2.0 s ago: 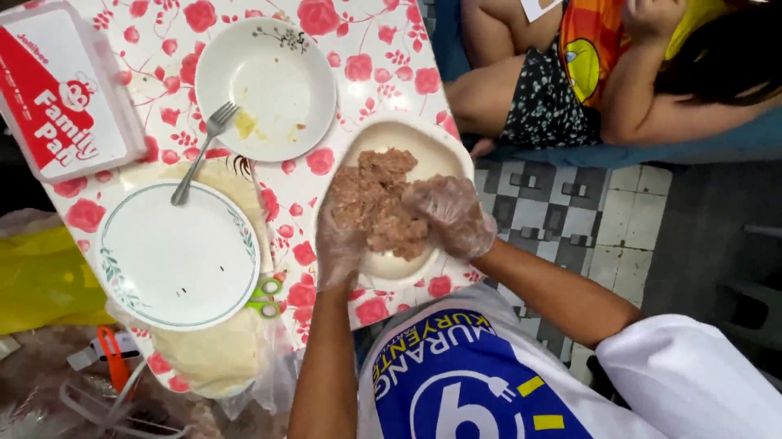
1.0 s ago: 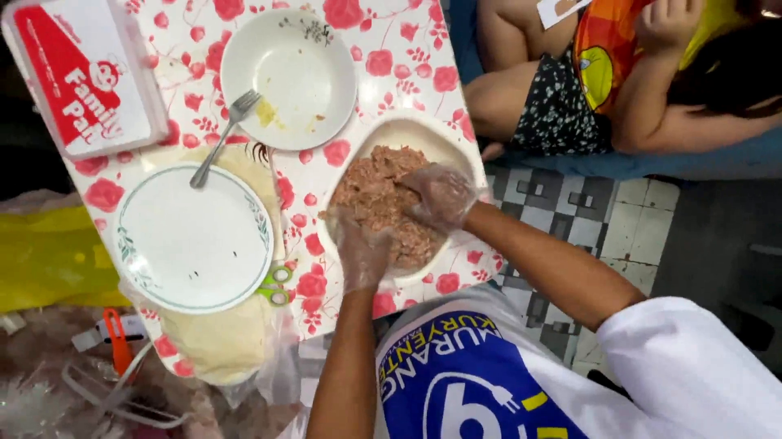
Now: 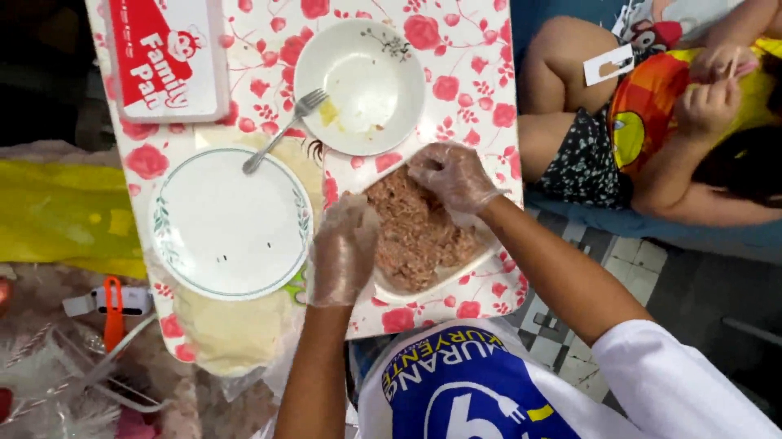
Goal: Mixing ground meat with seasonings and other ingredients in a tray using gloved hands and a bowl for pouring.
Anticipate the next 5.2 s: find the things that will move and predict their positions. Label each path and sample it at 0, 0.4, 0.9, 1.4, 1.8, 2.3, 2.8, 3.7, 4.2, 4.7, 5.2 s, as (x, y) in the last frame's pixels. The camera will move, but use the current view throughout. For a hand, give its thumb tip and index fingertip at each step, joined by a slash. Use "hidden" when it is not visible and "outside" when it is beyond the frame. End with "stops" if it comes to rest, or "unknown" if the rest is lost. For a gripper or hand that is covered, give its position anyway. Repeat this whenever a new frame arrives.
round white bowl with floral print: (359, 87) (359, 87) (359, 87) (362, 84) (361, 88) (375, 78) (397, 116) (422, 162) (420, 190) (389, 192) (387, 211)
metal fork: (285, 128) (285, 128) (285, 128) (294, 118) (293, 137) (256, 193) (229, 174) stops
ground meat mixture: (418, 229) (417, 239) (407, 248) stops
left hand: (374, 214)/(357, 192) (372, 176)/(382, 160) (341, 176)/(346, 167) (290, 134)/(282, 141) (289, 144)/(282, 145) (242, 208)/(241, 203) (308, 184)/(319, 152) (370, 213)/(361, 193) (364, 230)/(355, 204) (347, 247)/(337, 230) (345, 260)/(335, 243)
right hand: (408, 171)/(409, 161) (411, 161)/(416, 160) (414, 139)/(420, 141) (415, 102)/(421, 112) (408, 105)/(413, 105) (430, 96)/(433, 97) (467, 106)/(470, 106) (410, 202)/(403, 189) (421, 225)/(426, 192) (395, 243)/(397, 210) (425, 244)/(421, 242)

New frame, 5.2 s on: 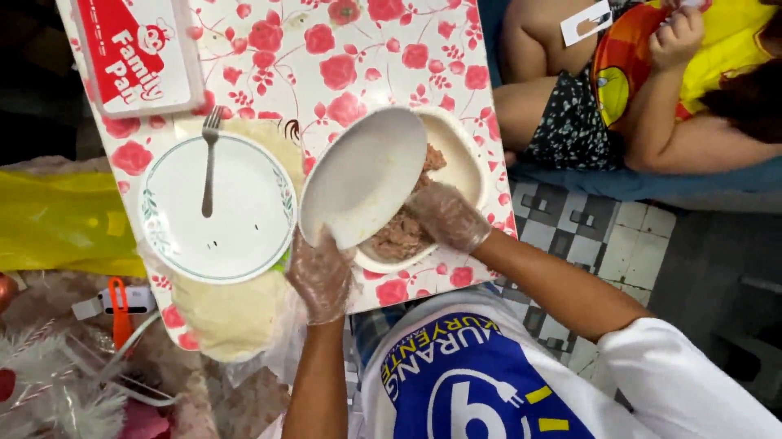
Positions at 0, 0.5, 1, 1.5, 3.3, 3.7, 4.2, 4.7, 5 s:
round white bowl with floral print: (363, 177) (367, 142) (386, 151) (386, 148) (391, 142) (397, 137) (390, 134) (396, 131) (401, 136)
left hand: (322, 222)/(310, 207) (322, 194)/(309, 179) (337, 191)/(323, 172) (343, 201)/(326, 182) (345, 195)/(339, 188) (348, 184)/(333, 174) (345, 190)/(324, 173) (353, 185)/(334, 169) (351, 188)/(336, 170)
right hand: (408, 211)/(405, 210) (394, 167)/(400, 165) (400, 155)/(388, 141) (385, 168)/(367, 157) (407, 185)/(387, 184) (450, 192)/(446, 202) (430, 147)/(414, 133) (393, 152)/(378, 151) (377, 172)/(363, 170)

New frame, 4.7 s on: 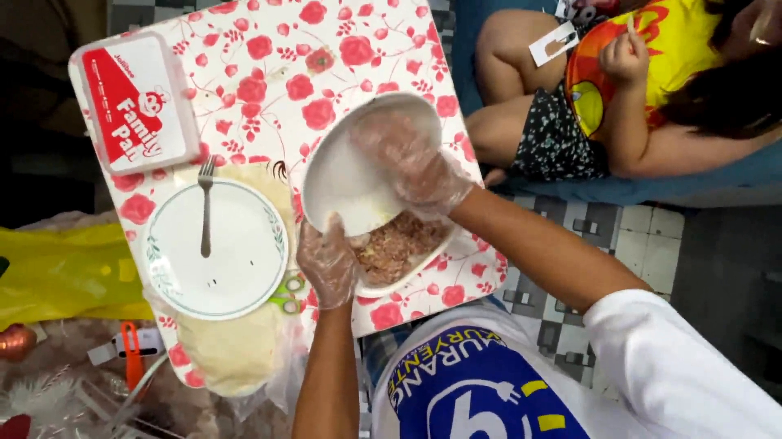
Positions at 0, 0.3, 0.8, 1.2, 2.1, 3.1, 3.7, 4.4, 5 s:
left hand: (333, 217)/(315, 203) (333, 220)/(318, 204) (319, 214)/(302, 203) (322, 198)/(308, 190) (328, 206)/(313, 202) (317, 203)/(306, 196) (318, 198)/(307, 198) (321, 200)/(314, 206) (337, 192)/(329, 198)
right hand: (375, 182)/(360, 182) (363, 201)/(350, 201) (404, 202)/(394, 199) (393, 182)/(387, 183) (369, 204)/(366, 196) (407, 183)/(409, 176) (389, 174)/(388, 164) (367, 183)/(373, 169) (369, 223)/(356, 220)

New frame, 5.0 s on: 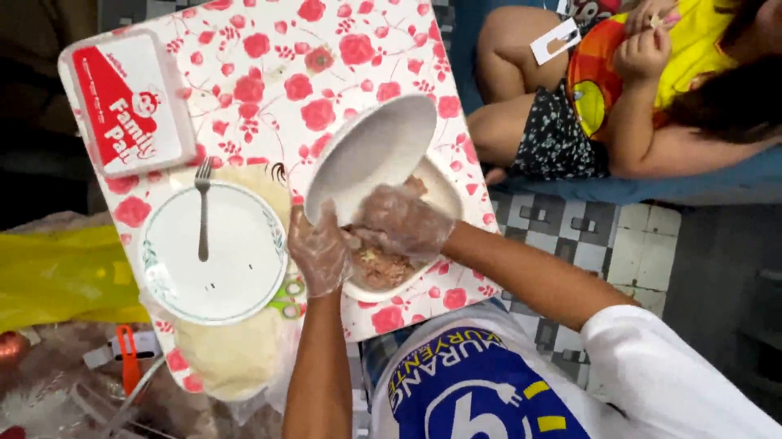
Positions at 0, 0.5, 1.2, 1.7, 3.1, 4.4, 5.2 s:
left hand: (339, 197)/(330, 203) (317, 205)/(319, 211) (332, 204)/(326, 213) (330, 199)/(325, 206) (340, 215)/(335, 219) (336, 211)/(335, 212) (327, 214)/(322, 220)
right hand: (372, 230)/(358, 226) (392, 227)/(387, 215) (381, 213)/(379, 216) (382, 201)/(383, 204) (366, 203)/(349, 179) (374, 187)/(352, 177) (382, 214)/(366, 216)

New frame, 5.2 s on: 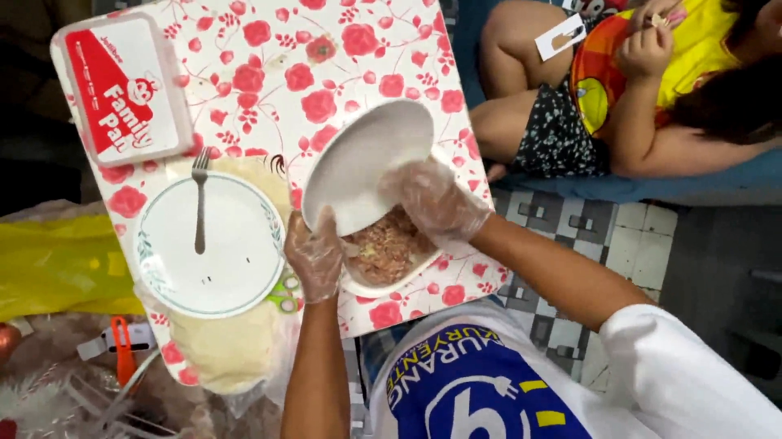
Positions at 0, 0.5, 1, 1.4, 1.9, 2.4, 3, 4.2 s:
round white bowl with floral print: (367, 167) (373, 160) (365, 166) (371, 161) (375, 166) (364, 165) (341, 156) (350, 164)
left hand: (327, 213)/(321, 219) (343, 205)/(335, 207) (312, 210)/(317, 204) (332, 211)/(326, 212) (332, 204)/(325, 208) (320, 207)/(314, 215) (309, 202)/(305, 206) (323, 214)/(315, 211)
right hand: (382, 213)/(366, 216) (359, 181)/(344, 183) (351, 224)/(331, 212) (389, 172)/(389, 176) (381, 205)/(380, 202) (388, 204)/(386, 198) (416, 162)/(415, 153) (365, 201)/(362, 193)

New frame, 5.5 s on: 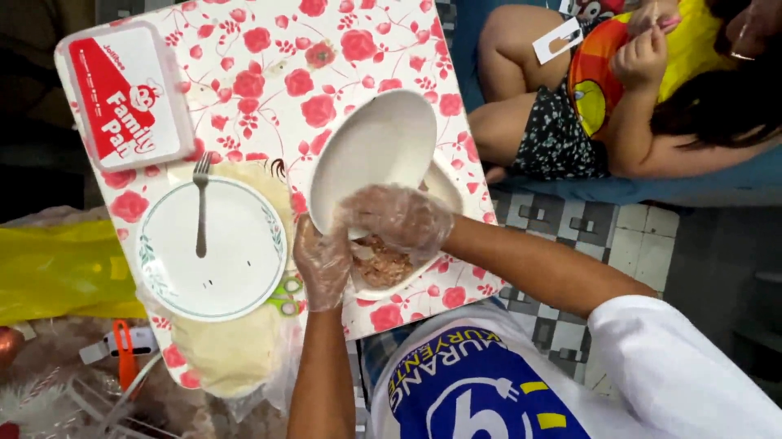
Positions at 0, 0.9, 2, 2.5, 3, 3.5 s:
round white bowl with floral print: (371, 163) (369, 164) (352, 158) (351, 164) (363, 160) (366, 160)
left hand: (341, 214)/(332, 215) (334, 209)/(325, 211) (328, 211)/(318, 211) (333, 218)/(321, 217) (334, 217)/(320, 222) (334, 219)/(316, 227)
right hand: (368, 218)/(350, 223) (389, 219)/(391, 227) (388, 184)/(385, 188) (356, 207)/(340, 209) (353, 222)/(337, 227) (378, 212)/(365, 217)

